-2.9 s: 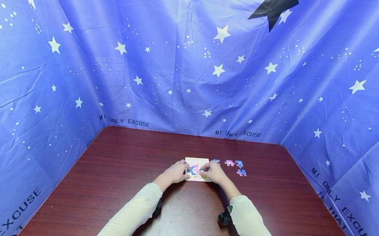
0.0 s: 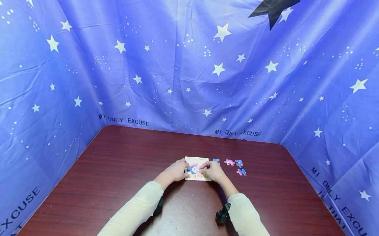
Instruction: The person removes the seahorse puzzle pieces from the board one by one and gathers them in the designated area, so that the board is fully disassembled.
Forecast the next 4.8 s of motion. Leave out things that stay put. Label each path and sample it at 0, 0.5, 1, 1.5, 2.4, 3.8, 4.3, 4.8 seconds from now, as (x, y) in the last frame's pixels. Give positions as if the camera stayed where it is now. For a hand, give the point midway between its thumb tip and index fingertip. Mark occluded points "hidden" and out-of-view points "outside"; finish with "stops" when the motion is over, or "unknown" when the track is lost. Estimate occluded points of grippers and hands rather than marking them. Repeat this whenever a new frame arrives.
pink puzzle piece: (197, 168) (197, 168) (197, 168) (197, 167) (200, 168) (209, 168) (214, 168) (219, 169)
right hand: (203, 171) (203, 171) (203, 171) (203, 171) (206, 170) (215, 172) (219, 172) (225, 173)

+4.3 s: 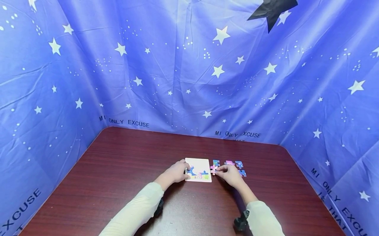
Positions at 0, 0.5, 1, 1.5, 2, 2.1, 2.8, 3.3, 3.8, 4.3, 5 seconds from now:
pink puzzle piece: (214, 169) (219, 170) (224, 171) (228, 171) (230, 172) stops
right hand: (219, 173) (225, 174) (230, 174) (234, 175) (237, 176) (237, 176) (237, 176) (237, 176) (237, 176) (237, 176) (235, 172)

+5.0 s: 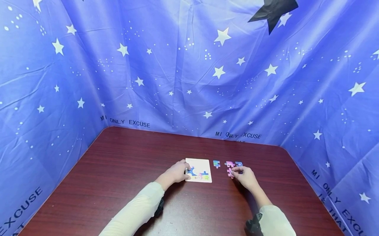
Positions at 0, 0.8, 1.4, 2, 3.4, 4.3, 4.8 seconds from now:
right hand: (235, 173) (221, 170) (210, 169) (202, 170) (197, 172) stops

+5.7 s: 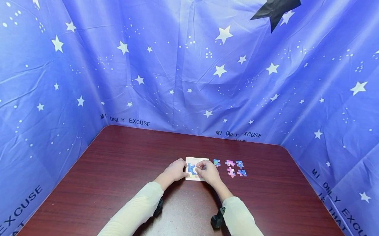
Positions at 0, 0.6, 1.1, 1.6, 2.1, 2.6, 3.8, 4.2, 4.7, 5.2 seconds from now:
blue puzzle piece: (191, 168) (191, 168) (191, 169) (192, 168) (192, 168) (192, 168) (192, 168) (193, 166) (194, 165) (201, 165)
right hand: (199, 169) (199, 170) (199, 171) (198, 170) (198, 169) (197, 170) (197, 171) (198, 169) (200, 167) (207, 167)

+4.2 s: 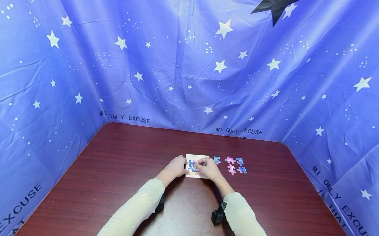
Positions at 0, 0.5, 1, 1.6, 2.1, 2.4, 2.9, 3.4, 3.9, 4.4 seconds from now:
blue puzzle piece: (192, 164) (194, 163) (201, 163) (211, 165) (218, 167) stops
right hand: (198, 166) (200, 165) (206, 165) (217, 167) (224, 169) stops

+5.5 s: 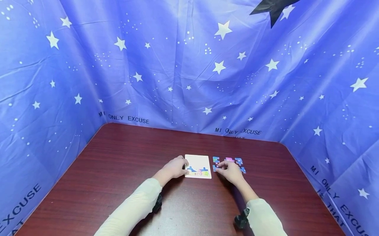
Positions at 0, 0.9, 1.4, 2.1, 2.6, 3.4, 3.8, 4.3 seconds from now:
left hand: (191, 171) (198, 176) stops
right hand: (220, 170) (209, 174) (209, 174) (209, 173) (209, 171) (209, 170) (210, 169) (214, 170)

